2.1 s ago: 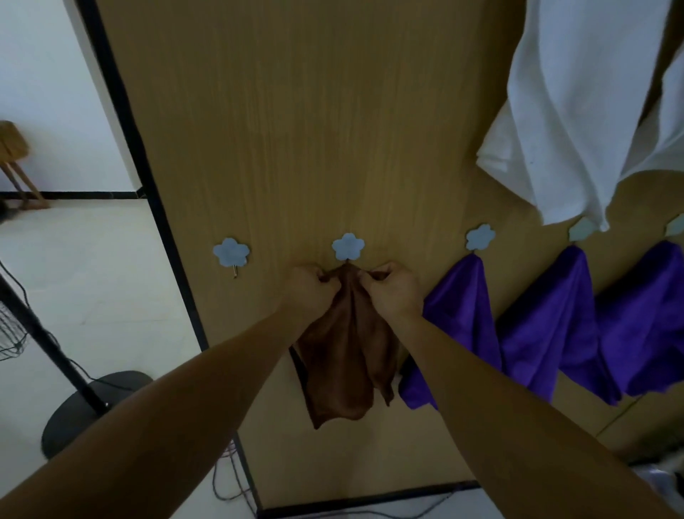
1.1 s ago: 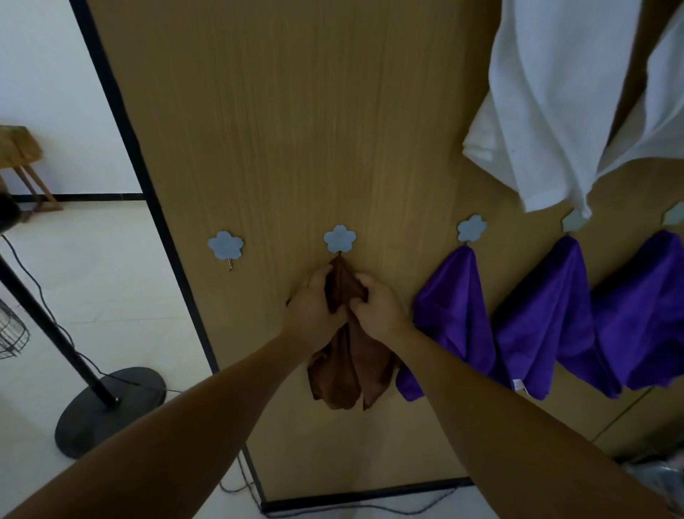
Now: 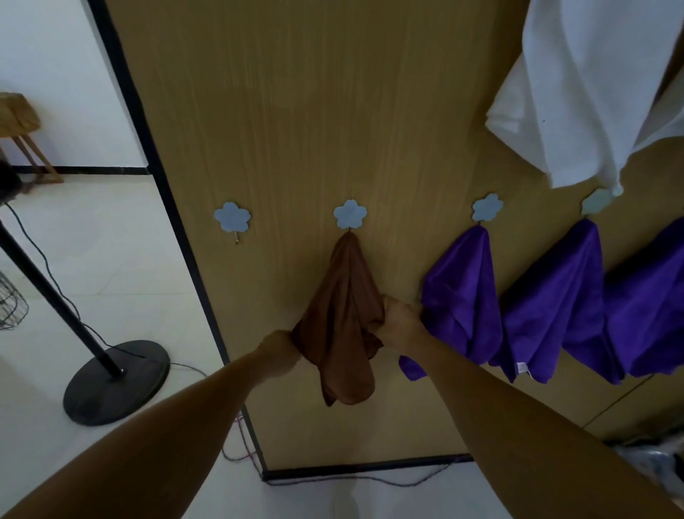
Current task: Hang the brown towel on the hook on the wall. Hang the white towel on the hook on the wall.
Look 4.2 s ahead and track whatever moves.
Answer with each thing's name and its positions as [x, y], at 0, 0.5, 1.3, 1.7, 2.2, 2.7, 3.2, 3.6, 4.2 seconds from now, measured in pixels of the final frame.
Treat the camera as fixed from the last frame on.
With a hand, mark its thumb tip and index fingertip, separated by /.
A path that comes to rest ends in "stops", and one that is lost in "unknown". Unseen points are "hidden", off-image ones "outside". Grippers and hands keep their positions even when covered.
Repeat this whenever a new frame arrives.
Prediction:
brown towel: [342, 321] [345, 318] [356, 334] [383, 344] stops
left hand: [300, 351]/[300, 353] [344, 286]/[332, 260] [377, 302]/[363, 266] [656, 507]/[642, 445] outside outside outside outside outside
right hand: [371, 324]/[370, 310] [361, 289]/[358, 272] [433, 335]/[447, 296] outside outside outside outside outside outside

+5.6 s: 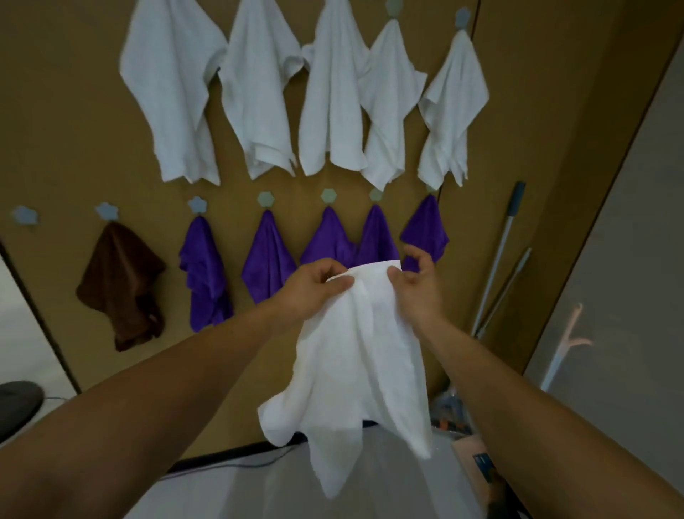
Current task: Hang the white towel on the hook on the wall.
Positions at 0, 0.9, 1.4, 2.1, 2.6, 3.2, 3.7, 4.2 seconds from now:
white towel: [353, 369] [249, 366] [224, 293] [162, 325] [197, 315] [256, 355] [238, 331] [145, 319]
left hand: [351, 278]/[347, 283] [257, 215]/[260, 215] [177, 167]/[183, 180] [63, 201]/[70, 217] [34, 226]/[44, 241] [221, 260]/[236, 255] [222, 186]/[228, 199] [36, 192]/[44, 215]
right hand: [390, 269]/[399, 252] [285, 278]/[276, 273] [317, 318]/[322, 317] [301, 293]/[290, 300] [280, 238]/[294, 233] [203, 235]/[217, 232] [271, 298]/[274, 298] [238, 254]/[245, 265]

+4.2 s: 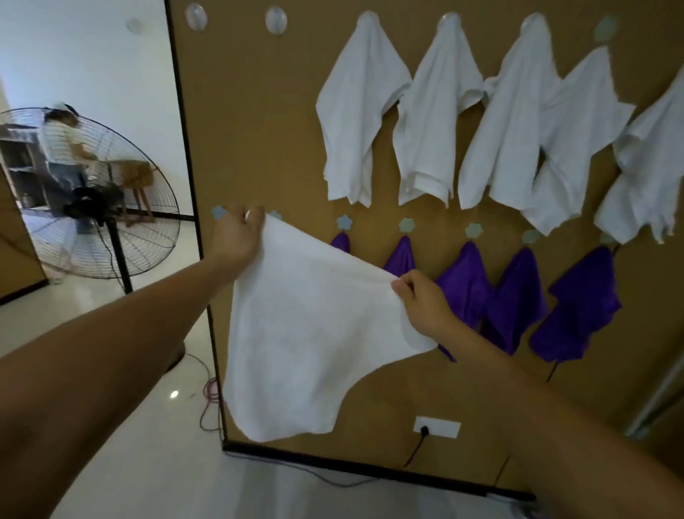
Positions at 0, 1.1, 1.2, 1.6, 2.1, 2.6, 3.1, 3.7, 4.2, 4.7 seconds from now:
white towel: [310, 326] [267, 261] [269, 247] [238, 256] [190, 261] [198, 251] [198, 262] [203, 264] [211, 278] [202, 263]
left hand: [257, 203]/[255, 222] [251, 217]/[253, 214] [252, 207]/[262, 201] [250, 202]/[243, 212] [211, 225]/[209, 236] [214, 217]/[215, 226] [220, 238]/[220, 245] [218, 249]/[222, 246] [215, 260]/[216, 265] [216, 249]/[213, 232]
right hand: [395, 282]/[399, 294] [303, 195]/[313, 207] [302, 190]/[308, 194] [260, 199]/[265, 202] [224, 229]/[226, 235] [229, 219]/[237, 225] [225, 229]/[236, 233] [217, 250]/[234, 240] [230, 258]/[235, 260] [224, 257]/[238, 251]

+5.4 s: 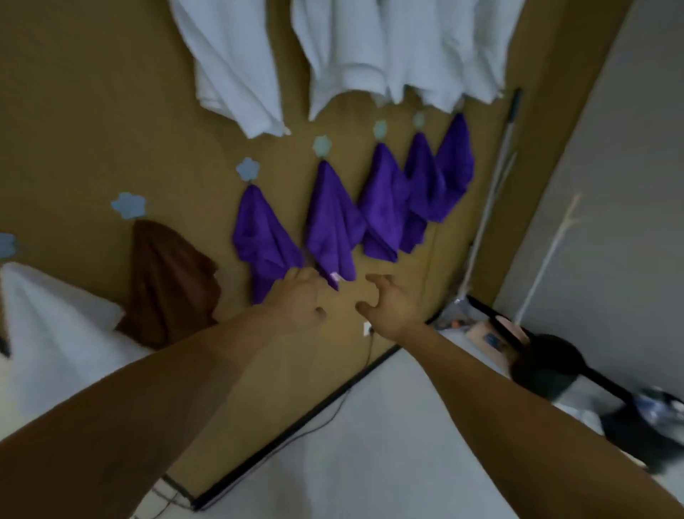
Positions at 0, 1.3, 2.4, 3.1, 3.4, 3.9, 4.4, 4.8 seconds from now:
white towel: hidden [609, 404] [586, 407] [571, 298] [558, 265] [530, 273] [474, 308] [416, 328]
left hand: [323, 311]/[325, 280] [596, 409]/[585, 395] [585, 422]/[578, 389] [568, 292]/[555, 286] [520, 246]/[503, 250] [469, 251]/[476, 269] [385, 301]/[398, 323] [294, 327]/[294, 335]
right hand: [357, 305]/[368, 277] [628, 420]/[630, 414] [587, 412]/[589, 415] [624, 274]/[627, 274] [613, 219]/[617, 223] [581, 209]/[585, 212] [530, 207]/[523, 206] [486, 206]/[483, 214]

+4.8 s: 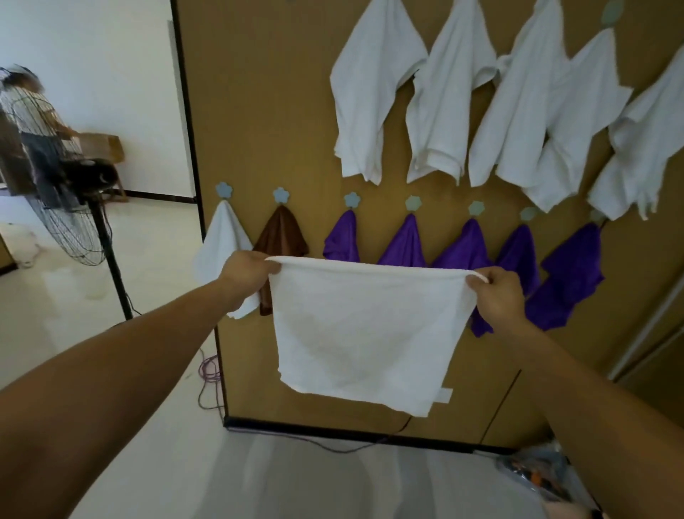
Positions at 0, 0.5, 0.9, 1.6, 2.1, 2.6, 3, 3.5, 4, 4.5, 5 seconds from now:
white towel: [366, 332] [337, 267] [314, 306] [246, 278] [263, 208] [272, 156] [277, 107] [290, 91] [285, 94] stops
left hand: [278, 263]/[275, 266] [233, 175]/[236, 176] [220, 244]/[225, 250] [208, 165]/[208, 175] [231, 131]/[228, 133] [271, 63]/[266, 70] outside outside outside [272, 16]/[277, 14] [276, 33]/[266, 24]
right hand: [473, 277]/[472, 284] [444, 188]/[440, 185] [387, 261]/[380, 265] [287, 189]/[297, 203] [294, 130]/[306, 124] [275, 69]/[285, 81] outside/[300, 4] outside outside [304, 16]/[301, 23] [301, 30]/[312, 4]

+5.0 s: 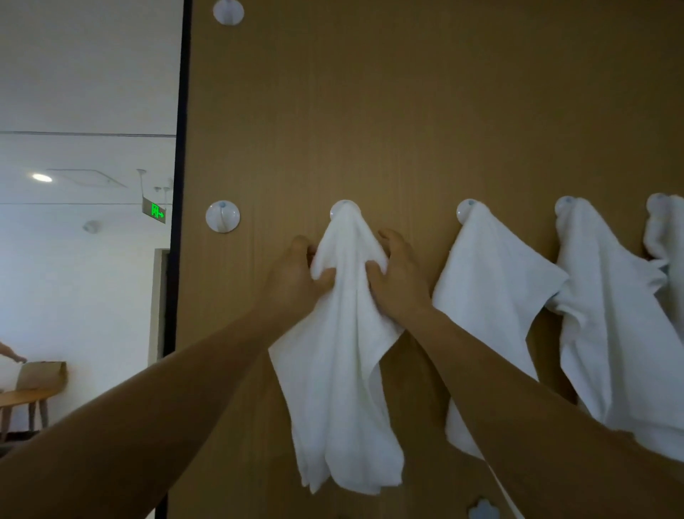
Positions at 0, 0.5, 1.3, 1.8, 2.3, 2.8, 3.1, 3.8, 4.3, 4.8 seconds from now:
white towel: [342, 348] [348, 357] [348, 328] [348, 328] hidden hidden hidden hidden hidden hidden
left hand: [335, 269]/[320, 259] [340, 283]/[325, 244] [403, 373]/[387, 323] outside unknown
right hand: [370, 259]/[380, 229] [361, 272]/[380, 255] [431, 383]/[458, 331] outside unknown

